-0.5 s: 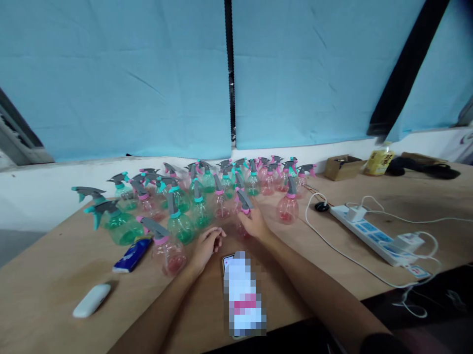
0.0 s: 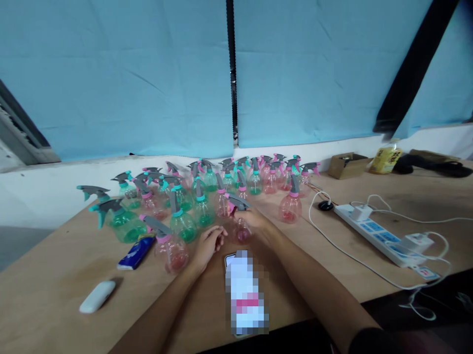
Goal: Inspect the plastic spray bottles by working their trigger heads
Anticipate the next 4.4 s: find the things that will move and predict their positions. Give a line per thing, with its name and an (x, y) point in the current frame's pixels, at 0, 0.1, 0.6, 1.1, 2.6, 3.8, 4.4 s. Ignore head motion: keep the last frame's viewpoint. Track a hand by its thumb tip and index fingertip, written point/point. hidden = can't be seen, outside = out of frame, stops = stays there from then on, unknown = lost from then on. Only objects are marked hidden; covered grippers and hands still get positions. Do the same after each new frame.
pink spray bottle with grey trigger head: (241, 221) (241, 221) (238, 222) (238, 223) (237, 222) (267, 196) (267, 194)
right hand: (235, 217)/(234, 215) (234, 217)/(233, 216) (231, 216)/(227, 213) (232, 217)/(228, 215) (226, 213)/(220, 209) (264, 197)/(271, 183) (260, 201)/(269, 185)

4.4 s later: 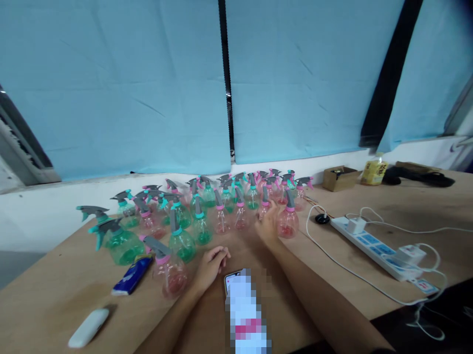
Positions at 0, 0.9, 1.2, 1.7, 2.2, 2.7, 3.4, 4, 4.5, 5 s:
pink spray bottle with grey trigger head: (241, 211) (241, 211) (244, 217) (239, 233) (243, 240) (241, 239) (240, 239) (240, 241) (239, 241) (242, 226)
right hand: (259, 216)/(267, 200) (241, 228)/(236, 211) (240, 224)/(239, 218) (238, 227)/(241, 210) (237, 235)/(236, 236) (234, 236)/(231, 235) (233, 233)/(230, 234) (232, 234)/(229, 235) (231, 234)/(228, 233) (238, 226)/(237, 211)

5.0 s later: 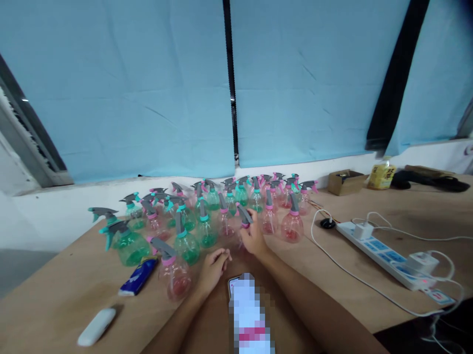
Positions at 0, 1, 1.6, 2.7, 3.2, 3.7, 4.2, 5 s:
pink spray bottle with grey trigger head: (246, 229) (248, 217) stops
pink spray bottle with grey trigger head: (225, 217) (225, 217) (225, 217) (229, 224) (233, 233) (237, 235) stops
left hand: (229, 250)/(230, 262) (230, 251)/(231, 265) (220, 245)/(213, 236) (221, 246)/(220, 240) (220, 247)/(222, 244) (224, 249)/(227, 252) stops
right hand: (242, 229)/(242, 214) (249, 229)/(246, 222) (249, 230)/(250, 215) (225, 227)/(229, 223) (227, 223)/(220, 215) (230, 227)/(227, 227) (231, 228)/(228, 229) (231, 229)/(223, 229)

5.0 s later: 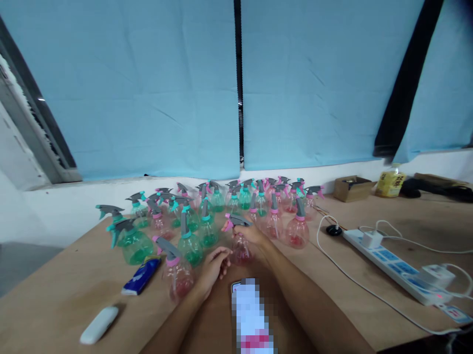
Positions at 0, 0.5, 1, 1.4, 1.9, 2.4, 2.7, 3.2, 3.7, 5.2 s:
pink spray bottle with grey trigger head: (241, 241) (240, 241) (240, 241) (238, 231) (233, 230) (226, 226) (227, 222) (228, 214) stops
green spray bottle with grey trigger head: (208, 225) (208, 225) (208, 225) (208, 225) (208, 225) (208, 225) (208, 225) (208, 225) (208, 225) (236, 237)
left hand: (228, 252)/(232, 255) (229, 251)/(231, 255) (228, 252)/(231, 256) (228, 250)/(231, 252) (227, 250)/(230, 249) (227, 249)/(225, 241) (228, 249)/(226, 241) (228, 249)/(227, 243) (223, 250)/(221, 257) (226, 249)/(229, 256)
right hand: (235, 231)/(228, 231) (235, 230)/(228, 230) (234, 230)/(229, 230) (232, 222)/(230, 216) (231, 231)/(234, 214) (228, 242)/(231, 216) (229, 236)/(234, 215) (233, 236)/(235, 215) (224, 241)/(215, 238) (234, 230)/(245, 237)

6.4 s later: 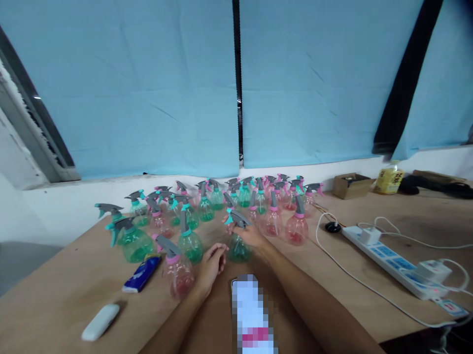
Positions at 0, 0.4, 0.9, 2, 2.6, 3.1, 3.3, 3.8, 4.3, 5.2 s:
green spray bottle with grey trigger head: (239, 239) (237, 239) (237, 241) (232, 231) (220, 228) (214, 223) stops
green spray bottle with grey trigger head: (188, 240) (188, 240) (188, 240) (188, 240) (188, 240) (188, 240) (188, 240) (188, 240) (195, 238) (237, 239)
left hand: (224, 247)/(227, 252) (224, 247)/(227, 252) (226, 247)/(227, 253) (227, 250)/(232, 255) (223, 247)/(224, 242) (223, 246)/(221, 237) (222, 246)/(220, 239) (224, 250)/(226, 259) unknown
right hand: (233, 228)/(228, 223) (231, 229)/(225, 222) (229, 232)/(223, 228) (226, 229)/(224, 224) (223, 238)/(224, 219) (225, 241)/(220, 226) (224, 242)/(218, 226) (213, 233)/(209, 225) (189, 236)/(191, 214) (231, 229)/(224, 227)

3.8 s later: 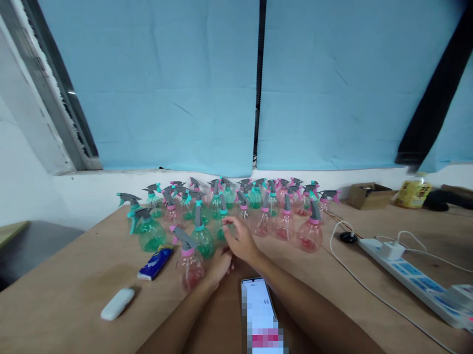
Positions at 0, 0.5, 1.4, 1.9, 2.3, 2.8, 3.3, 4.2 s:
green spray bottle with grey trigger head: (201, 235) (207, 232) (249, 238) stops
right hand: (226, 229)/(223, 221) (201, 230)/(205, 209) (244, 227)/(237, 225) (245, 226)/(237, 223) (244, 227)/(235, 222) (245, 228)/(236, 225) (245, 227)/(236, 225) (241, 226)/(237, 220)

